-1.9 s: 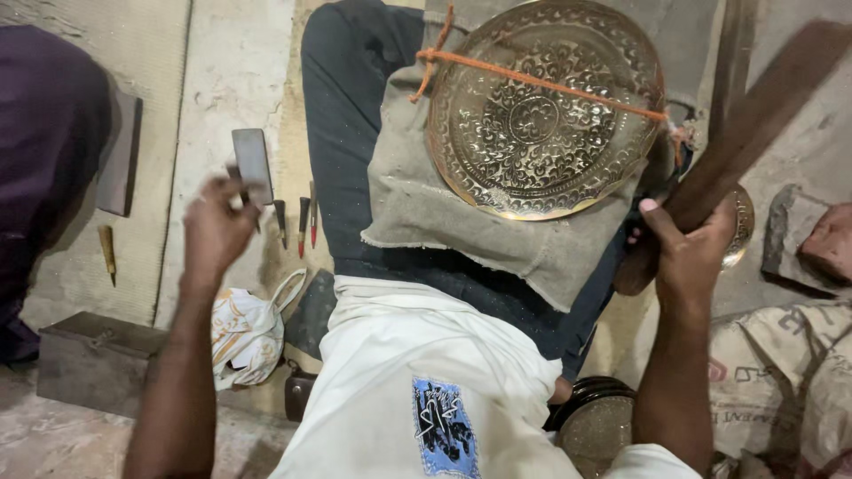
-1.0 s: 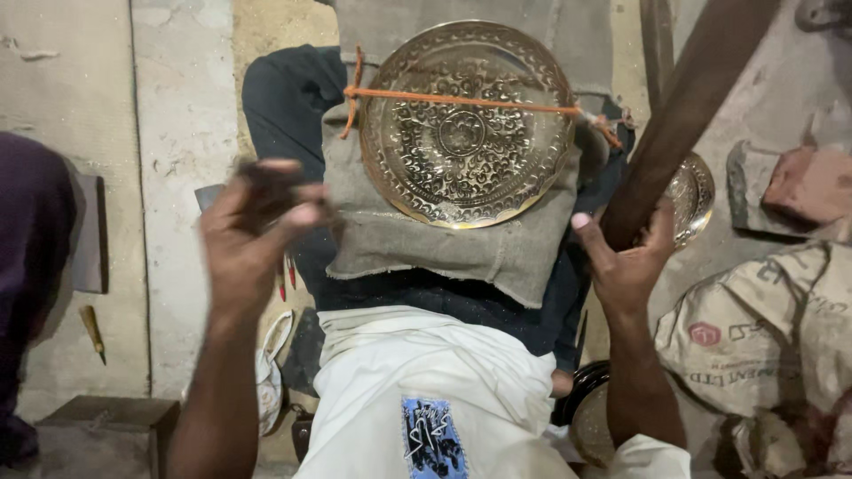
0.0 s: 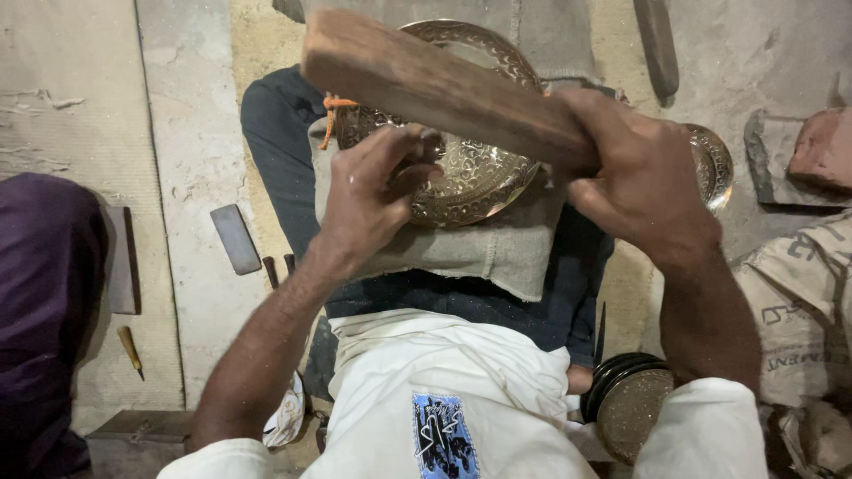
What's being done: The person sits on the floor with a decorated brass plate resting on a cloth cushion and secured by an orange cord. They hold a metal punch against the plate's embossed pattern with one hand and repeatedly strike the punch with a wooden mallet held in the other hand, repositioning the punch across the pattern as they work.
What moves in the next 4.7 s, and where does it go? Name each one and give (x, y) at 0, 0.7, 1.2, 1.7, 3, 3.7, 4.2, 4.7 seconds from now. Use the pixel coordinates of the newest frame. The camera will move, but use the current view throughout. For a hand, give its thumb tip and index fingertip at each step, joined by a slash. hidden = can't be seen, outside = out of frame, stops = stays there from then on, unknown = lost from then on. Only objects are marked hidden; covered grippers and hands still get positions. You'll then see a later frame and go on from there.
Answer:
long wooden mallet: (466, 100) (493, 37) (476, 42) (527, 48) (468, 49) (433, 39) (474, 39) (468, 54)
metal punch: (429, 146) (420, 122) (413, 111) (400, 114) (386, 100) (372, 106) (373, 112) (375, 117)
left hand: (428, 162)/(431, 137) (414, 145)/(423, 119) (404, 137)/(415, 107) (394, 143)/(399, 107) (381, 135)/(388, 106) (372, 135)/(369, 114) (377, 142)/(373, 111) (376, 147)/(372, 119)
right hand: (572, 154)/(559, 97) (569, 115)/(575, 49) (567, 144)/(559, 70) (544, 169)/(554, 84) (505, 152)/(531, 90) (509, 141)/(508, 75) (495, 151)/(511, 83) (490, 176)/(514, 115)

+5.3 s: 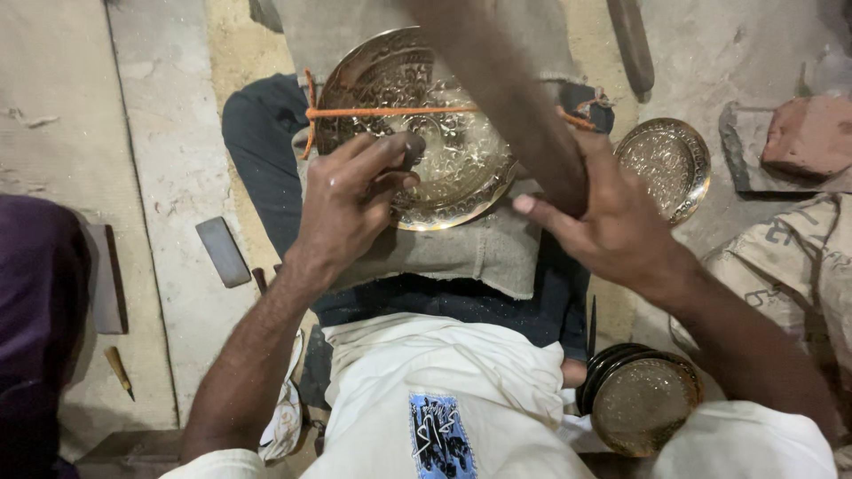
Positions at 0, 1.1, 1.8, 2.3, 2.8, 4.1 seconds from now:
long wooden mallet: (506, 93) (479, 132) (472, 154) (537, 128) (572, 111) (423, 147)
metal punch: (411, 146) (420, 157) (417, 162) (418, 165) (368, 151) (375, 175)
left hand: (402, 174)/(408, 148) (408, 185)/(416, 157) (407, 193)/(416, 159) (403, 195)/(416, 164) (393, 174)/(390, 150) (382, 189)/(385, 168)
right hand: (529, 214)/(555, 156) (522, 224)/(553, 162) (513, 232)/(540, 174) (511, 235)/(540, 176) (548, 206)/(589, 158) (513, 168)/(510, 126)

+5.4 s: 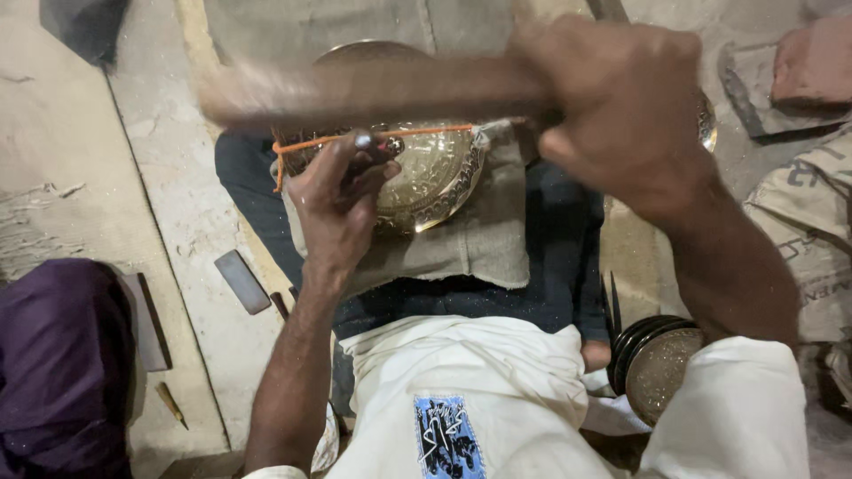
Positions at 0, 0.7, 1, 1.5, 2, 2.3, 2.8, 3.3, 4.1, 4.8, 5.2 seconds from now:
long wooden mallet: (413, 90) (418, 114) (414, 69) (422, 70) (459, 67) (456, 132) (466, 141) (460, 132) (445, 147) (468, 129) (477, 143)
metal punch: (366, 144) (373, 155) (376, 150) (377, 150) (377, 149) (372, 158) (370, 169) (373, 138) (372, 140) (382, 131) (392, 126)
left hand: (382, 162)/(379, 138) (382, 170)/(383, 148) (383, 174)/(382, 143) (389, 173)/(384, 145) (380, 175)/(382, 139) (386, 171)/(383, 148) (378, 172)/(384, 155) (386, 158)/(382, 125) (380, 156)/(380, 137) (378, 155)/(380, 124) (390, 154)/(393, 118)
right hand: (512, 114)/(499, 56) (522, 119)/(506, 81) (521, 121)/(511, 84) (516, 124)/(515, 87) (538, 143)/(531, 102) (558, 152)/(546, 122) (571, 168)/(568, 141) (513, 236)/(533, 189) (506, 231)/(530, 191) (515, 236)/(547, 197) (526, 235)/(552, 202)

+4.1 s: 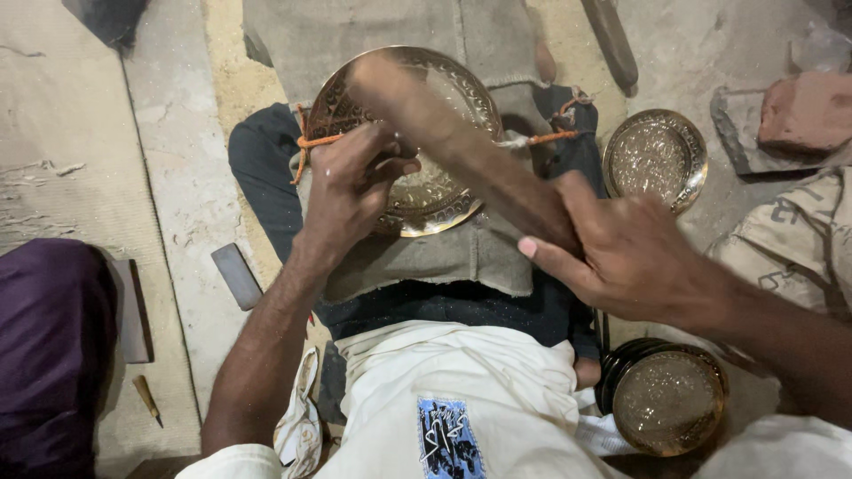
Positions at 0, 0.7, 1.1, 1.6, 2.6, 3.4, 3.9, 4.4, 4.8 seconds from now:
long wooden mallet: (473, 157) (496, 142) (503, 157) (520, 157) (548, 89) (544, 12) (535, 36) (461, 82) (430, 91)
metal punch: (399, 144) (410, 136) (419, 132) (428, 131) hidden hidden (329, 131) (392, 117) (393, 117)
orange cord: (324, 140) (324, 140) (324, 140) (324, 140) (324, 140) (341, 52) (383, 28) stops
left hand: (405, 161)/(408, 141) (402, 160)/(410, 129) (413, 160)/(422, 125) (415, 162)/(427, 128) outside/(557, 456) (241, 78)/(212, 35) (369, 165)/(360, 129) (385, 151)/(391, 118) (386, 148)/(386, 133)
right hand: (529, 245)/(553, 208) (536, 251)/(568, 215) (546, 252)/(571, 221) (555, 250)/(579, 216) (510, 151)/(561, 83) (488, 62)/outside (525, 123)/(550, 44) (534, 147)/(515, 64) (530, 108)/(491, 45)

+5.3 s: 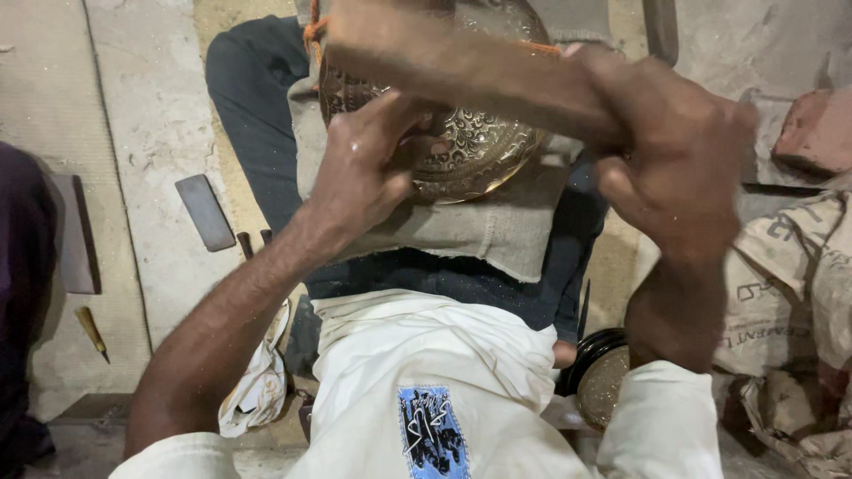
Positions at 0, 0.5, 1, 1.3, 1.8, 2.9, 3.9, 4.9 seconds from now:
long wooden mallet: (493, 73) (548, 57) (491, 75) (491, 71) (485, 67) (510, 66) (593, 102) (535, 156)
metal punch: (445, 103) (447, 102) hidden hidden hidden hidden (449, 109) (426, 132)
left hand: (424, 127)/(442, 104) (433, 133)/(445, 96) (436, 129)/(449, 108) (439, 132)/(449, 103) (439, 133)/(450, 105) (436, 135)/(459, 103) (443, 134)/(459, 104) (425, 160)/(426, 151)
right hand: (601, 148)/(573, 66) (591, 152)/(567, 77) (604, 131)/(576, 79) (594, 131)/(572, 70) (594, 137)/(584, 77) (591, 159)/(595, 84) (584, 188)/(623, 134) (585, 216)/(604, 169)

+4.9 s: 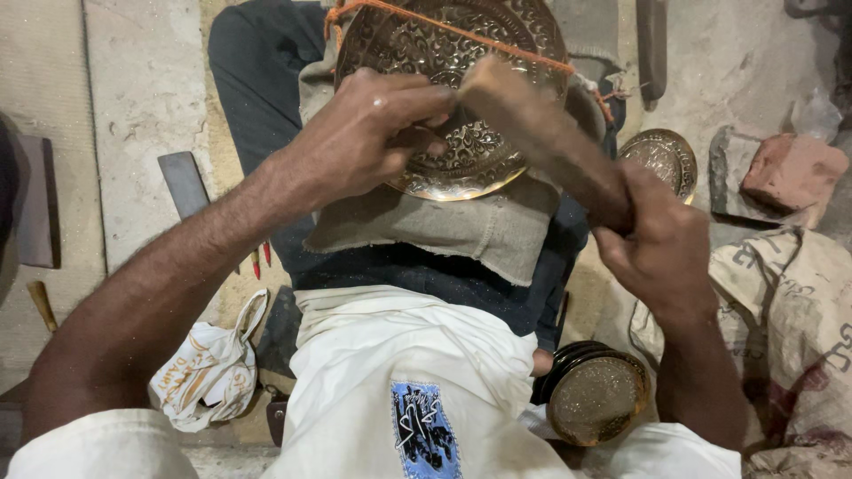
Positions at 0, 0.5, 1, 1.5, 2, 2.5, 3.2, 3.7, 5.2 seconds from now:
long wooden mallet: (552, 146) (574, 147) (528, 174) (548, 126) (643, 88) (585, 117) (525, 138) (641, 95) (532, 129)
metal punch: (453, 106) (450, 125) (435, 132) (417, 117) (418, 113) (424, 112) (427, 118) (425, 110) (422, 111)
left hand: (447, 136)/(450, 127) (429, 146)/(458, 120) (420, 160)/(445, 141) (414, 136)/(429, 109) (423, 136)/(437, 96) (419, 140)/(435, 100) (414, 135)/(432, 113) (437, 130)/(453, 92) (435, 137)/(442, 108)
right hand: (597, 210)/(622, 163) (572, 236)/(599, 184) (548, 243)/(570, 202) (549, 214)/(585, 151) (584, 190)/(601, 124) (588, 201)/(600, 152) (583, 204)/(589, 160) (590, 173)/(639, 125) (585, 187)/(601, 164)

